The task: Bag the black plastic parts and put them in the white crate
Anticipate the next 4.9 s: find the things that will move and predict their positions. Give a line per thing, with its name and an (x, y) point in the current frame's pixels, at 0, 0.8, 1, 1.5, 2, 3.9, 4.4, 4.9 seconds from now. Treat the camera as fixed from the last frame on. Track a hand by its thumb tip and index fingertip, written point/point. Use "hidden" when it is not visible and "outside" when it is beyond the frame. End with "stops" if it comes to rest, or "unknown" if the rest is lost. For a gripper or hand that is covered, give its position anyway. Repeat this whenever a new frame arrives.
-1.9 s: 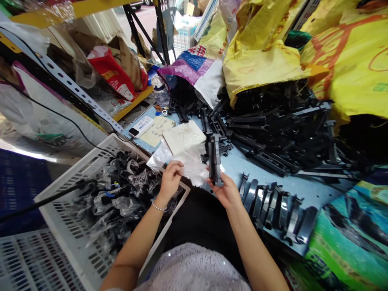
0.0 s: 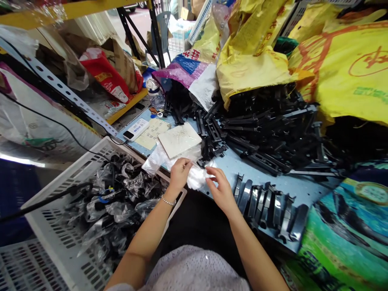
clear plastic bag: (198, 175) (202, 179) (205, 183) (193, 185) (204, 189) hidden hidden hidden
black plastic part: hidden hidden hidden hidden hidden (252, 203) (252, 203) (245, 172)
left hand: (194, 163)/(193, 165) (198, 183)/(194, 179) (209, 198)/(202, 187) (177, 173)/(175, 173) (195, 181)/(190, 184) (130, 174)/(129, 172) (172, 176)/(173, 178) (216, 162)/(208, 148)
right hand: (206, 178)/(204, 167) (211, 180)/(213, 186) (214, 178)/(215, 186) (208, 188)/(206, 188) (215, 186)/(221, 192) (195, 209)/(192, 213) (265, 196)/(248, 191) (245, 180)/(239, 174)

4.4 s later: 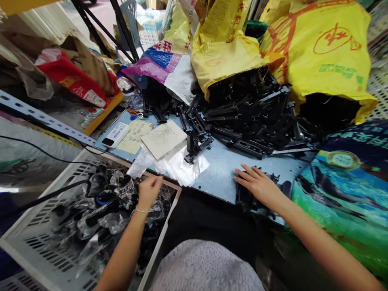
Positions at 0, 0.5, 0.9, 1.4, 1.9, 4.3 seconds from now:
black plastic part: (242, 191) (231, 162) (244, 161) (220, 131) (224, 144) hidden
left hand: (162, 178)/(163, 181) (203, 156)/(194, 143) (210, 164)/(212, 155) (192, 168)/(192, 165) (196, 182)/(197, 176) (129, 195)/(121, 202)
right hand: (252, 182)/(237, 179) (232, 169)/(226, 165) (241, 168)/(234, 167) (217, 137)/(212, 142) (223, 150)/(219, 154) (261, 183)/(269, 180)

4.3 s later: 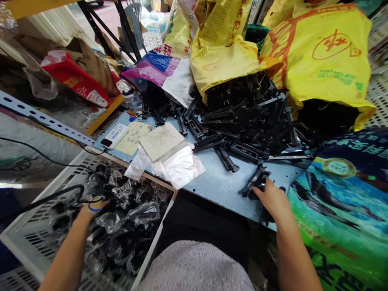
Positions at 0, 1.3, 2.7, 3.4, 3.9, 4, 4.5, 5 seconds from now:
black plastic part: (255, 181) (193, 182) hidden hidden hidden hidden hidden hidden
black plastic part: hidden (276, 205) (255, 196) (196, 166) (190, 182) (189, 171) (140, 220) hidden
clear plastic bag: hidden hidden (182, 167) (184, 165) (184, 164) (189, 166) (158, 209) hidden
left hand: (124, 196)/(116, 202) (171, 164)/(180, 155) (122, 198)/(114, 207) (183, 171)/(182, 171) (177, 175)/(186, 159) (183, 187)/(195, 173) (157, 232)/(167, 220) (119, 170)/(116, 167)
right hand: (256, 188)/(264, 184) (193, 186)/(190, 177) (268, 203)/(263, 191) (197, 176)/(192, 171) (196, 195)/(197, 177) (196, 186)/(200, 169) (186, 224)/(179, 215) (197, 202)/(193, 199)

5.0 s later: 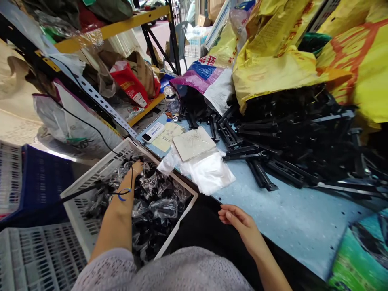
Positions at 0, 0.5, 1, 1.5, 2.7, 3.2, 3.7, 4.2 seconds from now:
black plastic part: (261, 174) (261, 171) (270, 205) (278, 215) (343, 244) (310, 206) (306, 209) (340, 231)
black plastic part: hidden hidden hidden hidden hidden hidden (297, 172) (306, 186)
left hand: (151, 163)/(150, 159) (206, 190)/(207, 189) (278, 201)/(274, 190) (287, 212)/(280, 201) (315, 265)/(328, 228) (290, 199)/(284, 191) (285, 208)/(278, 191) (292, 192)/(278, 173)
right hand: (227, 212)/(221, 207) (267, 178)/(269, 180) (294, 215)/(283, 204) (290, 203)/(285, 206) (286, 207)/(281, 223) (268, 221)/(261, 226) (302, 189)/(288, 195) (306, 188)/(301, 183)

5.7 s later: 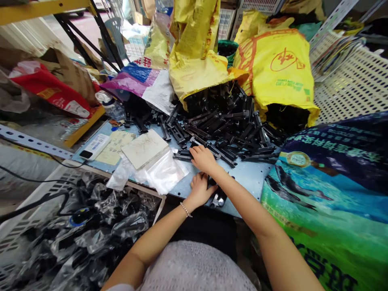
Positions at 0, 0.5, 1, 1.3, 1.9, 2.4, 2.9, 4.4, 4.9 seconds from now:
black plastic part: (185, 155) (193, 166) (190, 168) (198, 184) (196, 190) hidden hidden hidden hidden
black plastic part: hidden hidden (205, 155) (199, 154) (195, 164) (194, 173) (194, 171) hidden hidden
black plastic part: hidden hidden hidden hidden hidden hidden hidden (191, 174) (191, 184)
left hand: (213, 185)/(208, 173) (195, 163)/(197, 157) (190, 164)/(192, 168) (197, 174)/(193, 178) (200, 166)/(196, 154) (196, 184)/(196, 166) (194, 164)/(204, 155) (196, 165)/(196, 160) (194, 172)/(195, 172)
right hand: (194, 158)/(192, 152) (203, 158)/(204, 162) (197, 184)/(201, 188) (204, 151)/(206, 151) (205, 152)/(206, 167) (196, 199)/(198, 208) (196, 189)/(198, 207) (200, 184)/(203, 188) (227, 194)/(222, 185)

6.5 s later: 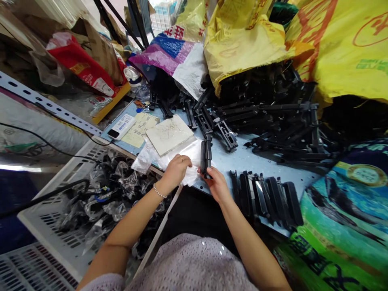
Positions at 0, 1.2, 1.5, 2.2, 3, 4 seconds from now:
black plastic part: (206, 157) (143, 202) hidden hidden hidden hidden
clear plastic bag: (190, 163) (146, 200) hidden hidden hidden hidden
black plastic part: (237, 192) (237, 192) (237, 192) (200, 166) (203, 177) (141, 207)
clear plastic bag: hidden (190, 163) (190, 163) (190, 162) (191, 163) (147, 203)
left hand: (188, 164)/(191, 165) (140, 212)/(147, 204) (119, 178)/(116, 182) (196, 170)/(188, 171) (189, 180)/(202, 169) (148, 209)/(155, 195)
right hand: (207, 167)/(203, 167) (231, 196)/(224, 193) (247, 186)/(227, 179) (207, 172)/(200, 172) (206, 185)/(210, 167) (247, 200)/(246, 192)

